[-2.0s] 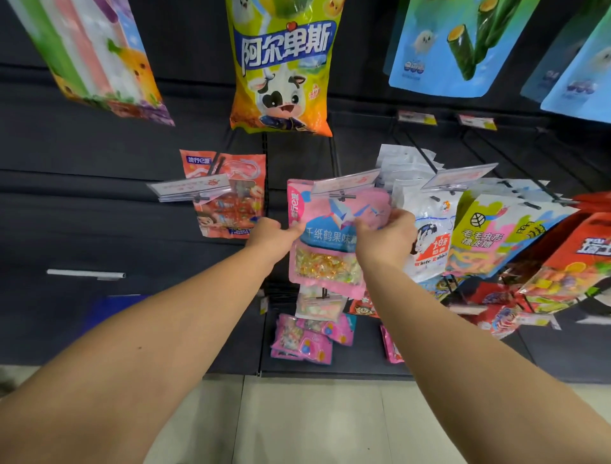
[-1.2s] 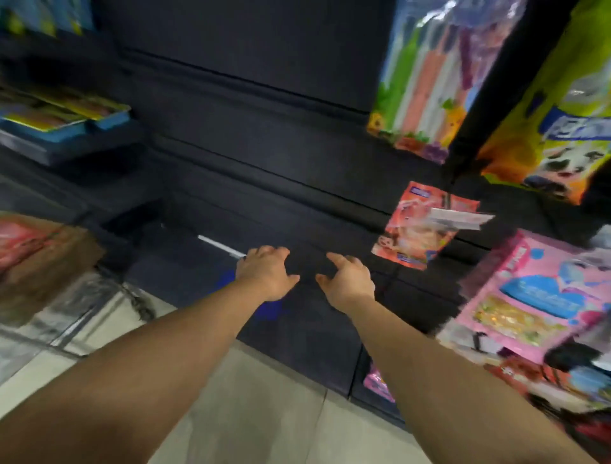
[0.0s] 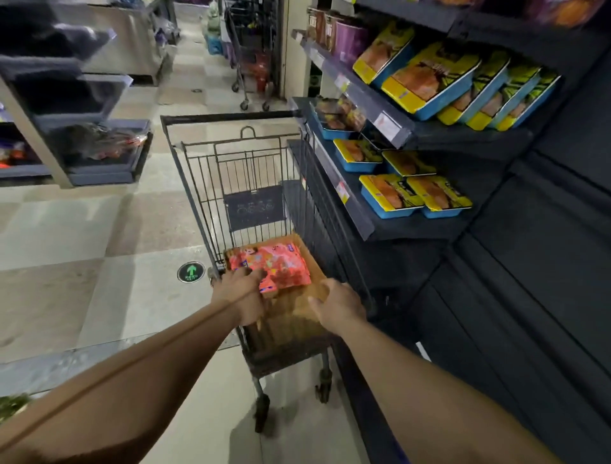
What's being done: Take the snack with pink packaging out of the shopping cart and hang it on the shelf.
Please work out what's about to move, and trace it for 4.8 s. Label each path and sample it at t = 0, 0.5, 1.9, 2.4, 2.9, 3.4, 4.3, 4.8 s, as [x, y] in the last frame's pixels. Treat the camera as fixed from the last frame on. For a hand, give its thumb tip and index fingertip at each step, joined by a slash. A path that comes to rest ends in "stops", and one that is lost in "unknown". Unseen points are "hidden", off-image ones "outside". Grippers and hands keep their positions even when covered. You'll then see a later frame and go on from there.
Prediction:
coral pink candy pouch: hidden hidden [265, 269] [292, 259] [396, 399] hidden hidden hidden
coral pink candy pouch: hidden hidden hidden [267, 231] [355, 308] outside hidden hidden
left hand: [270, 296]/[263, 272] [265, 259]/[263, 246] [272, 262]/[267, 258] [303, 249]/[299, 256] [432, 360]/[439, 360] unknown
right hand: [310, 294]/[321, 281] [307, 251]/[318, 252] [279, 272]/[282, 281] [307, 266]/[304, 279] [460, 422]/[440, 426] unknown

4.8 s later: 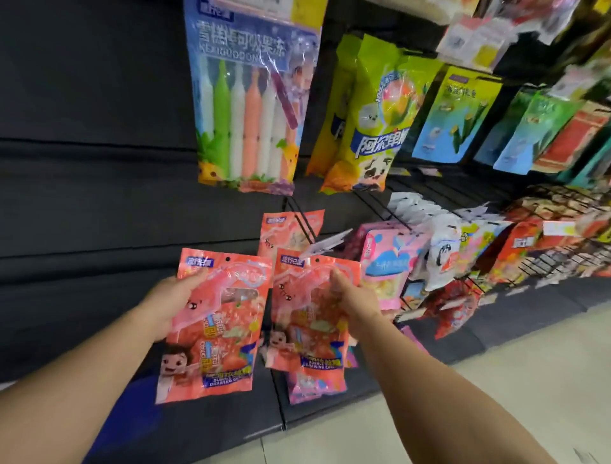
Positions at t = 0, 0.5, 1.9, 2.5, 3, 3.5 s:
coral pink candy pouch: [313, 311] [327, 302] [299, 240] [299, 240] [299, 240] hidden
coral pink candy pouch: [216, 323] [266, 336] [327, 302] [334, 295] [323, 267] [271, 315]
left hand: [211, 269]/[211, 284] [229, 281]/[224, 305] [294, 260]/[296, 276] [301, 253]/[297, 270] [271, 284]/[247, 286] outside
right hand: [327, 267]/[330, 285] [331, 253]/[332, 269] [325, 262]/[323, 267] [329, 251]/[329, 255] [315, 278]/[324, 280] outside

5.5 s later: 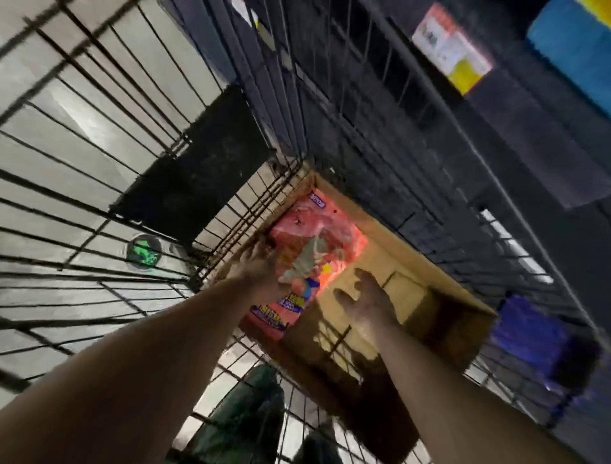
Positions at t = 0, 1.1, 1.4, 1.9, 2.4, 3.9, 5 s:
coral pink candy pouch: [313, 247] [322, 283] [362, 307] outside hidden outside hidden
coral pink candy pouch: hidden [286, 242] [293, 272] outside hidden outside outside
left hand: [305, 286]/[274, 236] [306, 251]/[289, 256] [336, 287]/[331, 279] outside unknown
right hand: [334, 287]/[354, 268] [330, 295]/[339, 293] [387, 291]/[369, 303] outside unknown

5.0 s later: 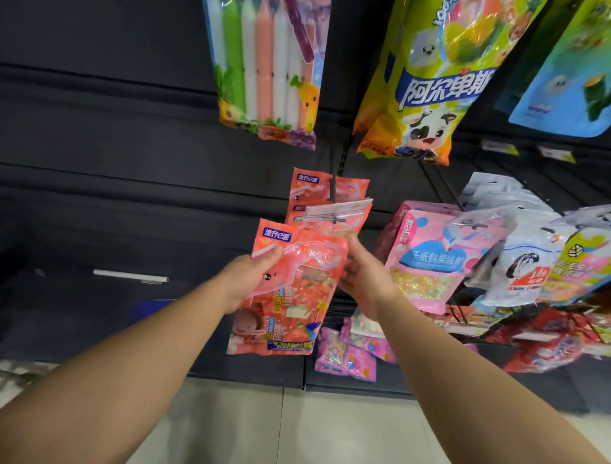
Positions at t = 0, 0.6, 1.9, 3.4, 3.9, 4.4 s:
coral pink candy pouch: [329, 225] [301, 205] hidden hidden hidden hidden
coral pink candy pouch: [289, 289] [325, 266] [327, 249] hidden hidden hidden
left hand: [285, 245]/[287, 265] [318, 218]/[308, 231] [317, 223]/[301, 225] outside outside outside
right hand: [344, 237]/[331, 249] [356, 219]/[357, 227] [351, 221]/[366, 228] outside outside outside

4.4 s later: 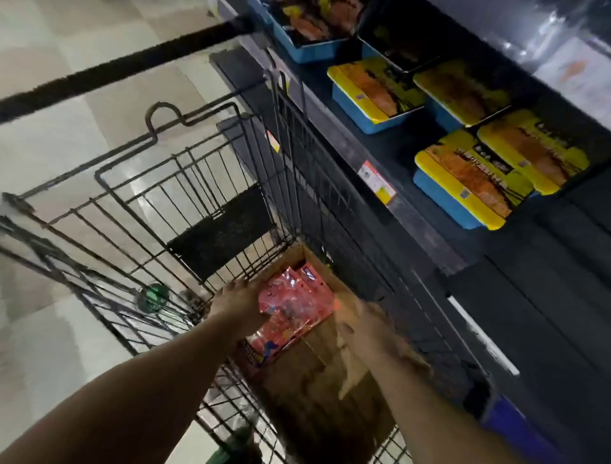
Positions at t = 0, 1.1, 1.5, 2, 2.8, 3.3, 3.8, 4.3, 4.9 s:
coral pink candy pouch: hidden [296, 343] [331, 340] outside hidden hidden hidden hidden hidden
coral pink candy pouch: hidden [319, 293] [372, 280] outside hidden hidden hidden hidden hidden
left hand: [269, 312]/[267, 272] [299, 308]/[297, 302] [342, 287]/[333, 294] outside unknown
right hand: [341, 318]/[353, 294] [314, 330]/[317, 334] [361, 323]/[356, 334] outside unknown

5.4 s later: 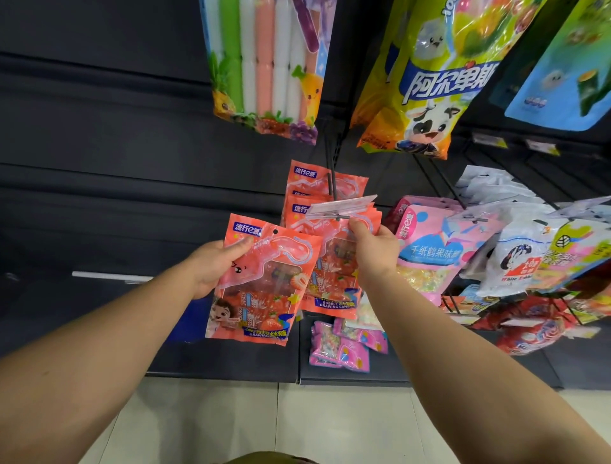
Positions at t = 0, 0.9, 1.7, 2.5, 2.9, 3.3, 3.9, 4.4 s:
coral pink candy pouch: [334, 260] [331, 245] hidden hidden hidden hidden hidden hidden
coral pink candy pouch: [264, 281] [269, 283] [322, 258] [321, 253] [321, 260] [321, 249] stops
left hand: [254, 238]/[258, 254] [265, 241]/[268, 258] [318, 217]/[308, 222] [319, 218]/[306, 221] [322, 216]/[305, 224] [311, 235]/[291, 207] [302, 258]/[287, 208] [274, 255]/[256, 210]
right hand: [350, 217]/[351, 227] [355, 220]/[370, 236] [354, 214]/[356, 222] [351, 217]/[352, 223] [352, 216]/[352, 224] [349, 225]/[365, 222] [345, 229]/[360, 215] [337, 240]/[373, 215]

